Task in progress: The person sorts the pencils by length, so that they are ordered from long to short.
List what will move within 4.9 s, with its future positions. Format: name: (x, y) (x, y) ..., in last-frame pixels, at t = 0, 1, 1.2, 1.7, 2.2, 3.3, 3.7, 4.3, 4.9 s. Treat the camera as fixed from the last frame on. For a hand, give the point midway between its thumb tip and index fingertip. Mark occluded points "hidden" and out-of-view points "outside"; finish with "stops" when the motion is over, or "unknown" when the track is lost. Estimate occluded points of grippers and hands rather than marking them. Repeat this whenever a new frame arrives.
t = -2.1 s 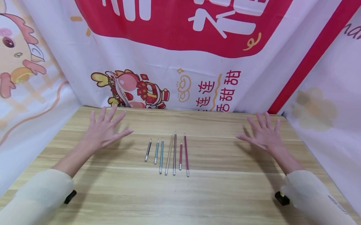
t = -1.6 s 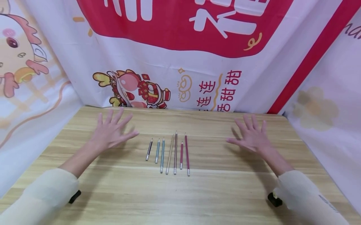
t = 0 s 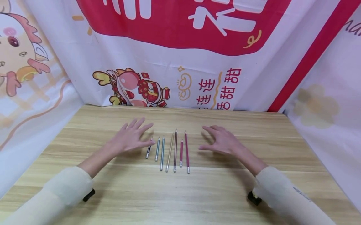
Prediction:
long red striped pencil: (187, 152) (187, 152) (187, 152) (187, 153) (190, 153) (197, 153) (201, 152) (208, 152) (216, 150)
left hand: (150, 132) (159, 135) (161, 136) (167, 138) (169, 138) (173, 138) (174, 141) stops
right hand: (198, 136) (186, 144) (183, 145) (182, 147) (183, 147) (189, 146) (193, 145) (201, 144) (209, 143)

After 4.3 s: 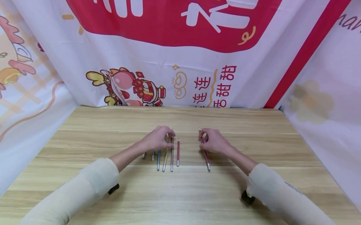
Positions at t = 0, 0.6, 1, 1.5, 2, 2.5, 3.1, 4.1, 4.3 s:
long red striped pencil: (205, 151) (213, 149) (218, 149) (221, 148) (223, 147) (225, 147) (229, 147) stops
long dark red striped pencil: (172, 150) (172, 150) (172, 150) (173, 150) (173, 150) (172, 150) (171, 149) (192, 146) (196, 146)
left hand: (172, 141) (173, 141) (174, 142) (173, 143) (171, 143) (171, 143) (175, 139) (193, 136) (196, 136)
right hand: (197, 143) (206, 142) (211, 142) (214, 141) (216, 140) (217, 140) (221, 140) stops

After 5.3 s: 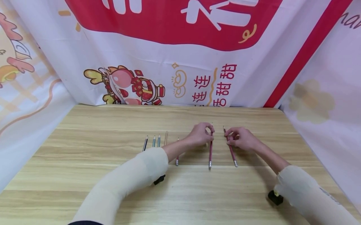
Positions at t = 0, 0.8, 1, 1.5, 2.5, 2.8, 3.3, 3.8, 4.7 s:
long dark red striped pencil: (211, 146) (219, 146) (220, 146) (222, 147) (222, 147) stops
left hand: (211, 136) (217, 137) (218, 137) (218, 138) (219, 140) (219, 140) (216, 140) (205, 134) (183, 129)
right hand: (223, 140) (223, 140) (223, 140) (223, 140) (223, 140) (222, 140) (224, 138) (222, 135) (214, 135)

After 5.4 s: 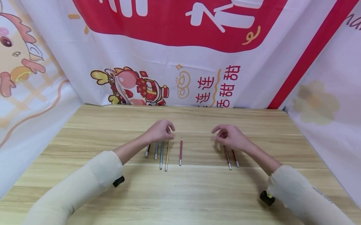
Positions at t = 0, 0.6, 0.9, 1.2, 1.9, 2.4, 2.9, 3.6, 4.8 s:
left hand: (171, 135) (169, 140) (168, 140) (165, 139) (159, 139) (160, 140) (161, 142) (162, 143) (163, 144)
right hand: (212, 137) (208, 137) (204, 138) (196, 139) (182, 140) (171, 141) (167, 143) (165, 146) (169, 143)

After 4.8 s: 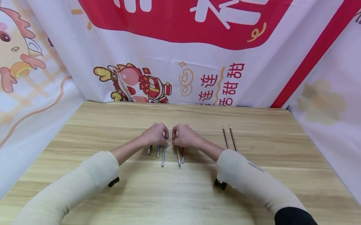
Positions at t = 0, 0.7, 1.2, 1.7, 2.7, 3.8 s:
long yellow pencil: (177, 149) (188, 148) (192, 147) (202, 146) (211, 143) (217, 146)
long blue pencil: (164, 150) (164, 150) (164, 150) (163, 149) (163, 148) (173, 145)
left hand: (166, 142) (166, 143) (165, 142) (166, 140) (168, 140) (178, 136)
right hand: (171, 141) (181, 140) (186, 140) (195, 138) (205, 136) (211, 140)

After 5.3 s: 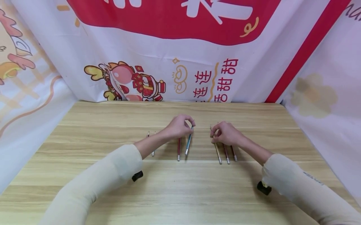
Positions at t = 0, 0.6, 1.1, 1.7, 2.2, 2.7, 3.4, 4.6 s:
long blue pencil: (190, 140) (196, 141) (201, 144) (206, 146) (207, 147) stops
left hand: (191, 130) (197, 131) (201, 134) (205, 138) (206, 138) (206, 140) (205, 139) (181, 132)
right hand: (209, 139) (210, 139) (210, 139) (210, 139) (210, 139) (210, 139) (210, 139) (197, 134)

